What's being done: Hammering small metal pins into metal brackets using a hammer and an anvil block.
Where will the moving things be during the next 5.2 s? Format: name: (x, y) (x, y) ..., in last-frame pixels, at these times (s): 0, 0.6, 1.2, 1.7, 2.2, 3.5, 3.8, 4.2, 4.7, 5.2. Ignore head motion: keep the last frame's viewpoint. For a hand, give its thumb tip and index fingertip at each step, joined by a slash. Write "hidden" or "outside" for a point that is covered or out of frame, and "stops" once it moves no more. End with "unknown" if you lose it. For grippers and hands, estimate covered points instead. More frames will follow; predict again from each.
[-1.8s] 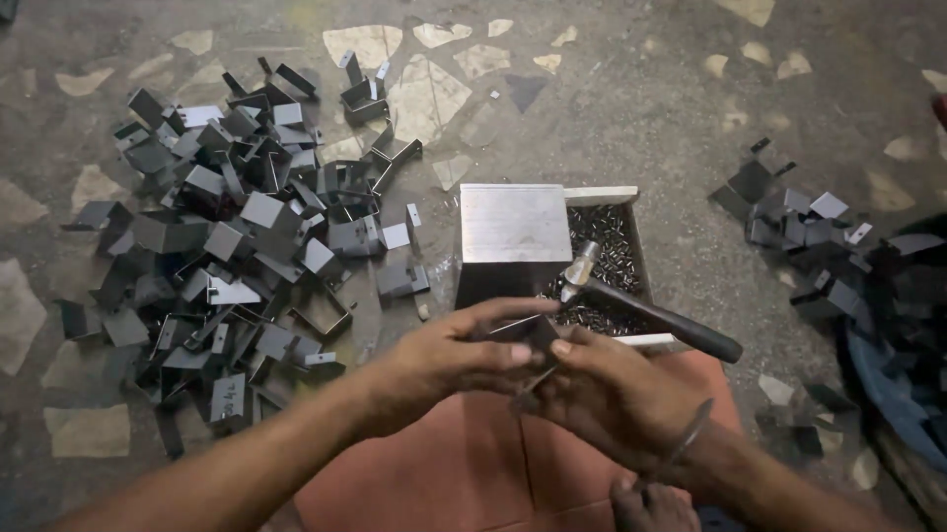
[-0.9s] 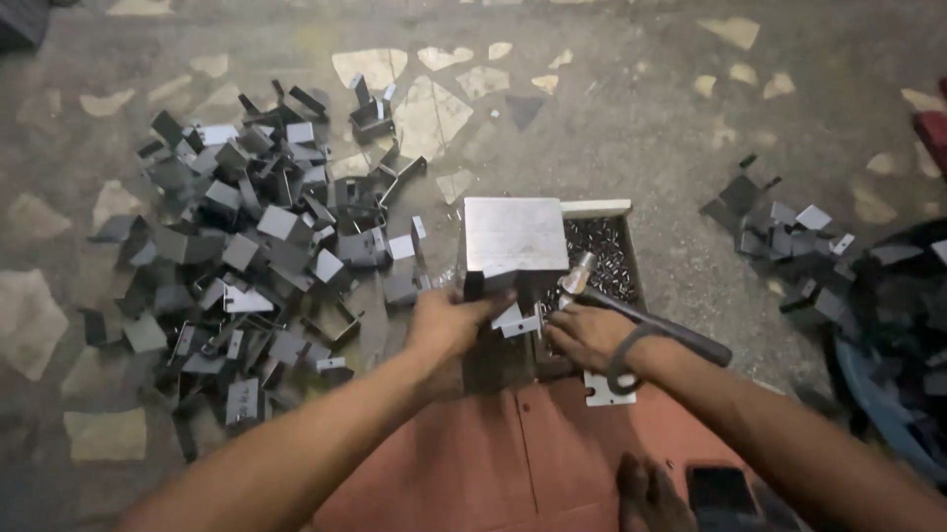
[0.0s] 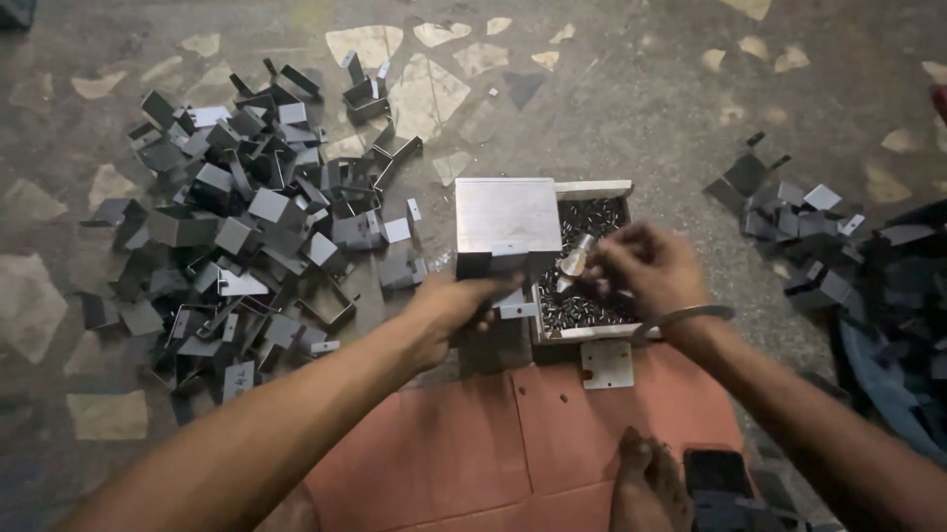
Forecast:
ball-peen hammer: (618, 293) (618, 293) (618, 293) hidden hidden (640, 287) (840, 82) (827, 91) (675, 266) (655, 301)
grey metal bracket: (511, 281) (519, 331) (515, 339) (533, 289) (529, 281) (525, 282) (531, 279) (529, 279) (535, 289) (536, 291)
small metal pin: (590, 266) (522, 244) (512, 247) (519, 246) (523, 246) (518, 247) (522, 244) (521, 243) (529, 255) (530, 257)
left hand: (518, 284)/(504, 298) (509, 326)/(516, 333) (500, 328)/(513, 326) (531, 284)/(526, 307) (527, 274)/(532, 290) (524, 279)/(518, 286) (523, 274)/(507, 281) (527, 277)/(506, 297) (520, 284)/(503, 290) (518, 290)/(506, 289)
right hand: (600, 253)/(602, 247) (537, 255)/(531, 232) (528, 264)/(520, 246) (555, 260)/(542, 236) (543, 258)/(539, 235) (613, 291)/(634, 299) (639, 455)/(650, 452) (635, 417)/(643, 416) (638, 457)/(649, 450) (622, 330)/(633, 325)

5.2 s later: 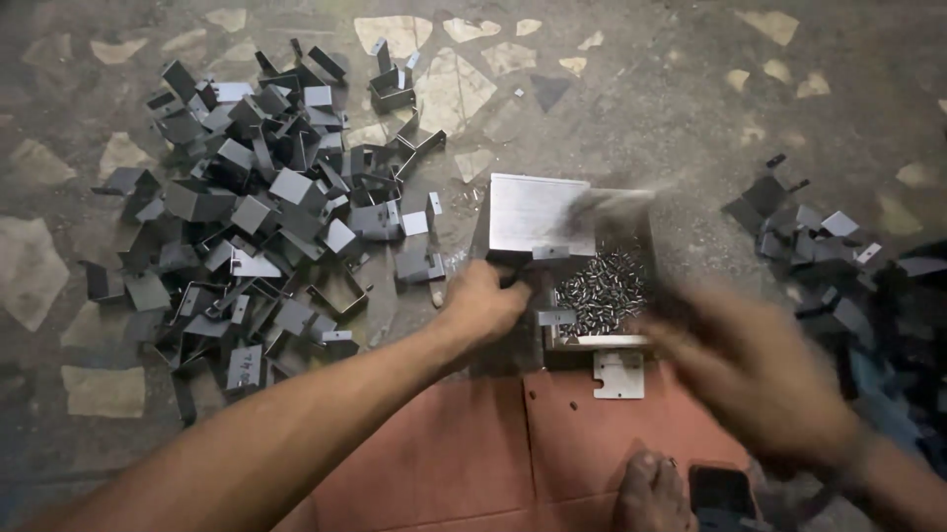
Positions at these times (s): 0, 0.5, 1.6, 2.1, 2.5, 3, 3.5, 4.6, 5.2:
ball-peen hammer: (673, 303) (662, 271) (664, 308) (664, 308) (664, 308) (664, 308) hidden hidden hidden
grey metal bracket: (550, 287) (566, 286) (574, 324) (548, 281) (553, 277) (547, 274) stops
small metal pin: hidden hidden hidden hidden hidden (608, 261) (554, 236) (544, 239) (542, 239)
left hand: (533, 285)/(519, 283) (553, 289)/(557, 297) (563, 303)/(576, 313) (531, 277)/(536, 308) (540, 275)/(546, 304) (535, 269)/(544, 305) (524, 278)/(533, 311) (534, 267)/(531, 302) (534, 267)/(533, 292)
right hand: (637, 330)/(647, 325) (654, 283)/(673, 294) (598, 313)/(603, 272) (568, 328)/(570, 315) (575, 310)/(575, 313) (622, 264)/(611, 260) (574, 251)/(566, 233) (567, 253)/(560, 232) (566, 248)/(563, 232)

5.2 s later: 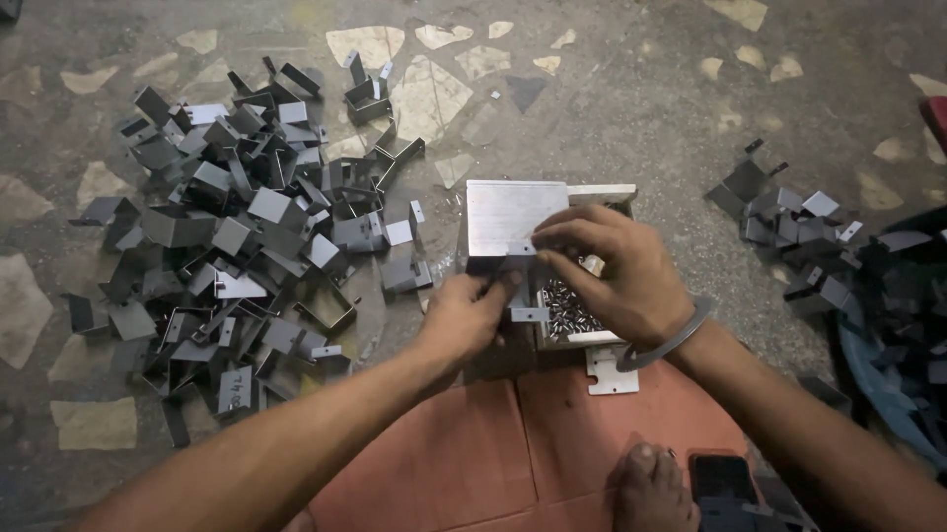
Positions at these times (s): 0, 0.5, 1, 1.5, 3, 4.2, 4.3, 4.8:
ball-peen hammer: hidden (635, 301) (728, 209) (871, 160) (633, 291) (651, 305) stops
grey metal bracket: (522, 282) (526, 287) (524, 285) (523, 283) (398, 262) (367, 133) stops
small metal pin: hidden hidden hidden hidden hidden (597, 263) (593, 225) (557, 239)
left hand: (517, 275)/(518, 300) (523, 278)/(523, 302) (522, 275)/(517, 306) (522, 275)/(516, 300) (404, 243)/(420, 250) (525, 406)/(507, 404) stops
right hand: (545, 255)/(541, 240) (619, 305)/(640, 294) (687, 240)/(682, 235) (639, 458)/(650, 450) (617, 287)/(618, 264) (609, 269)/(608, 263) (620, 244)/(613, 228) (586, 245)/(572, 227)

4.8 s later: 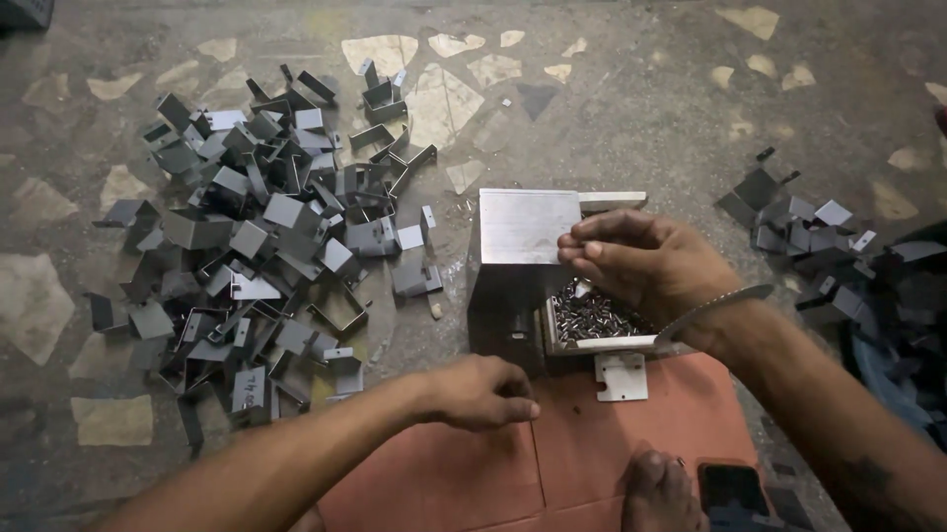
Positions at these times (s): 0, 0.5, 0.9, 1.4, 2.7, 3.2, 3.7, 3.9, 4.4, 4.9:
blue sack of metal brackets: (900, 340) (900, 340) (900, 340) (900, 340) (919, 329) (905, 305) (887, 276) stops
small metal pin: (564, 241) (531, 261) (540, 256) stops
left hand: (535, 414)/(521, 405) (539, 413)/(526, 404) (537, 414)/(522, 403) (533, 419)/(523, 405) (521, 476)/(517, 458) (489, 444)/(475, 431) (485, 432)/(470, 423) (479, 430)/(465, 419) (487, 417)/(473, 405) (517, 384)/(511, 388)
right hand: (593, 248)/(579, 230) (546, 274)/(542, 256) (542, 266)/(540, 240) (717, 254)/(743, 239) (637, 472)/(652, 436) unknown

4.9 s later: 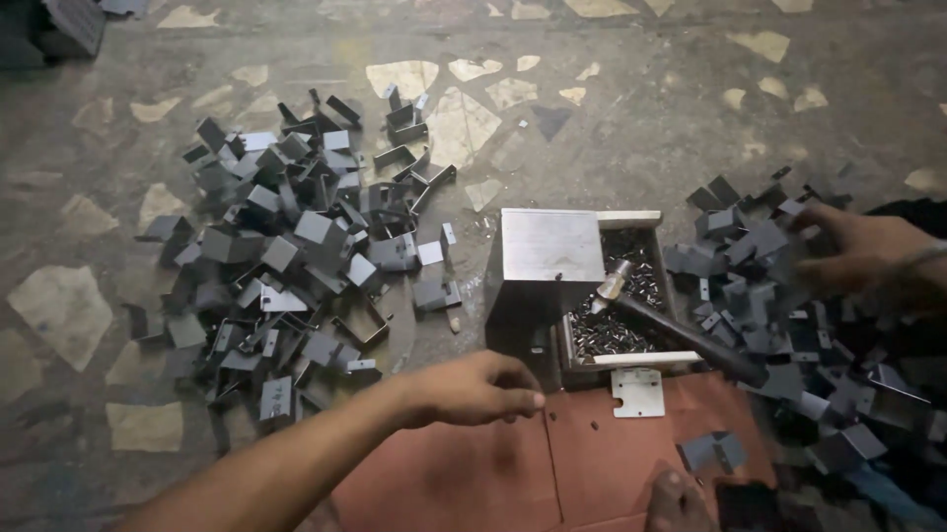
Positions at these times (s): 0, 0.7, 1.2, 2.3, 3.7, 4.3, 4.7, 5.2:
ball-peen hammer: (670, 330) (670, 330) (670, 330) (670, 330) hidden hidden (701, 275) (678, 331)
grey metal bracket: hidden (591, 364) (574, 308) (566, 307) (563, 304) (562, 306) (567, 308) (557, 338)
left hand: (542, 404)/(535, 408) (588, 352)/(593, 338) (559, 303)/(553, 323) (558, 301)/(552, 314) (556, 297)/(544, 318) (554, 300)/(543, 311) (558, 301)/(547, 315) (557, 341)/(551, 337)
right hand: (784, 285)/(803, 245) (625, 317)/(599, 342) (593, 290)/(596, 271) (625, 292)/(641, 270) (664, 494)/(674, 483) (665, 459)/(679, 449) (681, 285)/(686, 300) (613, 346)/(612, 362)

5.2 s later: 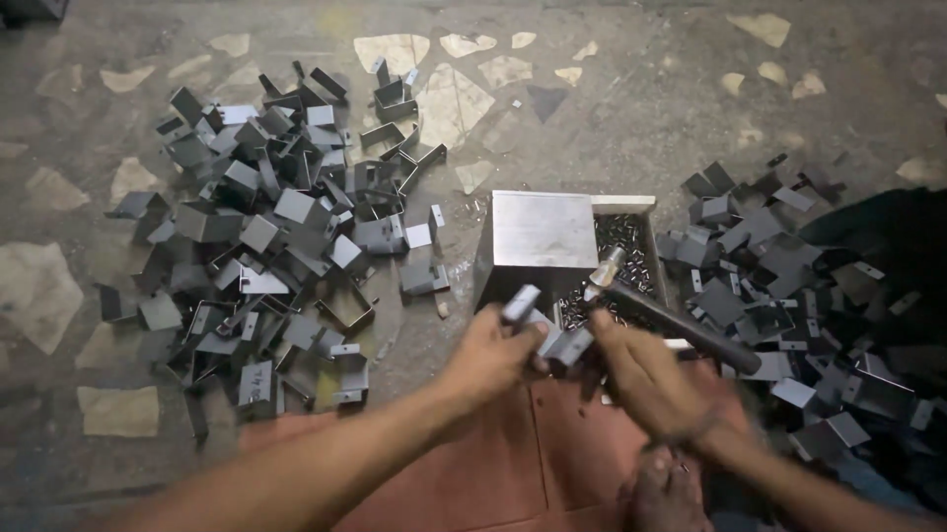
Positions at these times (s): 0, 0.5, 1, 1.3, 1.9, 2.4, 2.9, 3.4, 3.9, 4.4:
grey metal bracket: (545, 325) (564, 311) (548, 299) (546, 299) (555, 349) (546, 345) (553, 307) (555, 297) stops
small metal pin: hidden hidden hidden hidden (616, 288) (549, 262) (555, 266) stops
left hand: (544, 328)/(538, 324) (531, 326)/(541, 324) (532, 293)/(524, 311) (532, 291)/(523, 305) (544, 334)/(551, 327) (530, 338)/(543, 330) (531, 301)/(532, 311) (537, 289)/(525, 309) (538, 291)/(526, 314) (542, 291)/(529, 318)
right hand: (600, 333)/(598, 350) (574, 299)/(566, 263) (615, 268)/(621, 275) (585, 327)/(599, 341) (632, 296)/(628, 283) (563, 276)/(561, 252) (587, 284)/(582, 262) (579, 276)/(578, 257) (590, 266)/(590, 246) (642, 318)/(663, 306)

